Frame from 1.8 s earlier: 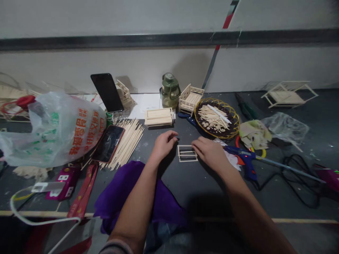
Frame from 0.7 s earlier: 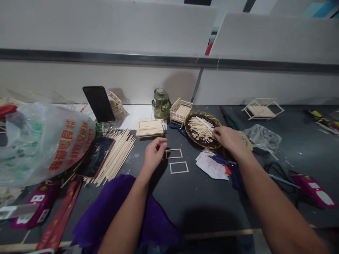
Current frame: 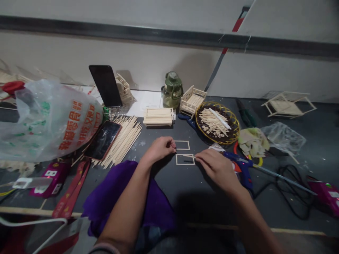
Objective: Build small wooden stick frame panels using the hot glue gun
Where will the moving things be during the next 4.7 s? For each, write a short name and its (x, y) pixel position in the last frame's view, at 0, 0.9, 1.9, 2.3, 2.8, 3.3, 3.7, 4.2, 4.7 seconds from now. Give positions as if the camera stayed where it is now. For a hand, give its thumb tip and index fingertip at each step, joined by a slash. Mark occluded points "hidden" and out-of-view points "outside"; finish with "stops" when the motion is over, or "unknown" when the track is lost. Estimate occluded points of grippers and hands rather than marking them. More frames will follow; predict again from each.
short wooden stick: (188, 156) (185, 161) (187, 161) (186, 161) (184, 161) (183, 162) stops
left hand: (174, 151)/(175, 150) (178, 156)/(178, 156) (179, 143)/(180, 141) (180, 143)/(180, 140) (175, 158)/(176, 159) stops
right hand: (199, 159)/(195, 158) (197, 162)/(192, 160) (201, 163)/(196, 163) (197, 163)/(193, 162) (191, 161)/(188, 160) (191, 162)/(187, 162) stops

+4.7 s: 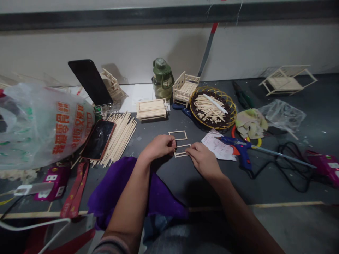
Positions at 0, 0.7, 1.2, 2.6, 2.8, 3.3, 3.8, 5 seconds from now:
short wooden stick: (181, 154) (183, 153) hidden hidden hidden hidden hidden (192, 150)
left hand: (172, 150)/(175, 151) (181, 148)/(183, 149) (183, 152)/(184, 150) (186, 151)/(190, 149) (189, 152)/(193, 146) (189, 152)/(194, 147) stops
right hand: (189, 152)/(186, 154) (189, 152)/(186, 154) (189, 151)/(186, 152) (194, 151)/(191, 152) (194, 151)/(191, 152) (197, 151)/(194, 153) stops

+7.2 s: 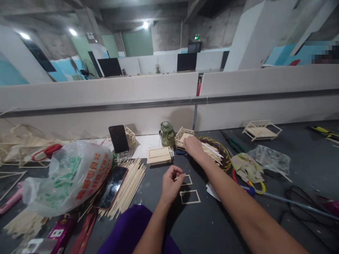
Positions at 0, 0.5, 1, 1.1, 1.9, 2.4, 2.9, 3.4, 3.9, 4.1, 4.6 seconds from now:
short wooden stick: (181, 176) (180, 176) (179, 175) (178, 175) (175, 170) (173, 170) stops
blue hand cutter: (182, 152) (182, 152) (182, 152) (182, 152) (183, 154) (183, 154) (184, 151) (222, 136) (218, 136) (212, 136) (226, 145)
woven basket of short sticks: (214, 154) (214, 154) (214, 154) (214, 154) (214, 154) (214, 154) (214, 154) (209, 162) (206, 161) (202, 164) (198, 167)
miniature stick bench with railings: (184, 137) (185, 130) (183, 131) stops
left hand: (185, 175)/(182, 174) (184, 175)/(182, 174) (184, 174)/(181, 174) (184, 174)/(181, 174) (179, 170)/(176, 170) (178, 169)/(174, 169) stops
right hand: (185, 143)/(186, 144) (184, 131)/(185, 133) (179, 136)/(181, 137) (181, 142)/(182, 143) (188, 165)/(188, 163) (183, 164)/(184, 161) (184, 158)/(185, 156) (223, 142)/(220, 142) (219, 138)/(218, 141) (213, 138)/(212, 140) (230, 152)/(227, 157)

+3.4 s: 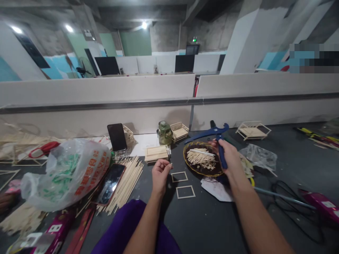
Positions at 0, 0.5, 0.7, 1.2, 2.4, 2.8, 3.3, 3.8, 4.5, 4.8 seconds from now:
short wooden stick: (168, 164) (169, 165) (168, 164) (169, 165) (170, 165) (167, 151) (169, 147) (173, 152) (175, 155) (174, 157)
blue hand cutter: (216, 135) (212, 135) (206, 135) (219, 143) (249, 172) (199, 199) (193, 195) (191, 155) (181, 160) (180, 162)
woven basket of short sticks: (204, 159) (201, 159) (197, 162) (194, 164) (189, 155) stops
left hand: (171, 164)/(169, 164) (172, 164)/(168, 164) (171, 164)/(168, 164) (173, 164)/(170, 164) (175, 164)/(171, 164) (170, 151)/(167, 152) (174, 147)/(170, 147) (176, 150)/(173, 151) (177, 154)/(173, 156) (176, 155)/(173, 159)
right hand: (217, 140)/(214, 140) (213, 137)/(213, 140) (208, 137)/(206, 139) (222, 149)/(219, 153) (230, 185)/(235, 182) (209, 216)/(203, 213) (210, 220)/(203, 210) (193, 169)/(193, 156) (187, 173)/(183, 156) (187, 174)/(181, 157)

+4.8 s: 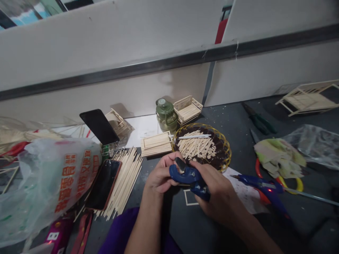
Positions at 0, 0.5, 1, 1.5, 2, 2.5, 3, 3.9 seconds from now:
short wooden stick: (179, 169) (179, 174) hidden hidden hidden (182, 155) (182, 153) (199, 189)
blue hand cutter: (189, 177) (189, 181) (191, 179) (199, 172) (197, 169) (197, 169) (202, 185) (198, 240)
left hand: (182, 169)/(177, 169) (182, 174)/(180, 170) (184, 172)/(180, 167) (194, 162)/(187, 157) (194, 159)/(182, 144) (188, 154)/(177, 141) (183, 154)/(172, 139) (199, 194)/(196, 161)
right hand: (199, 186)/(191, 163) (203, 189)/(191, 163) (206, 190)/(193, 171) (204, 183)/(204, 182) (201, 181)/(201, 180) (196, 181)/(198, 179) (209, 197)/(204, 176) (222, 216)/(212, 207)

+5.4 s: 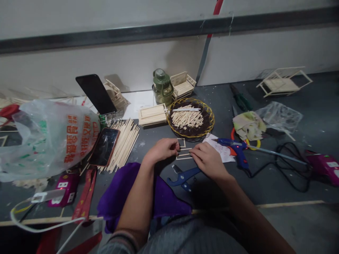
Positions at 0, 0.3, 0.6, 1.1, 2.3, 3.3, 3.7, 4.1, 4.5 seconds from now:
right hand: (193, 153)/(189, 152) (201, 150)/(197, 150) (190, 154)/(188, 154) (188, 154)/(187, 155) (188, 154)/(187, 155) (199, 149)/(193, 147) (201, 150)/(197, 150) (187, 155)/(185, 155) (191, 155)/(186, 156)

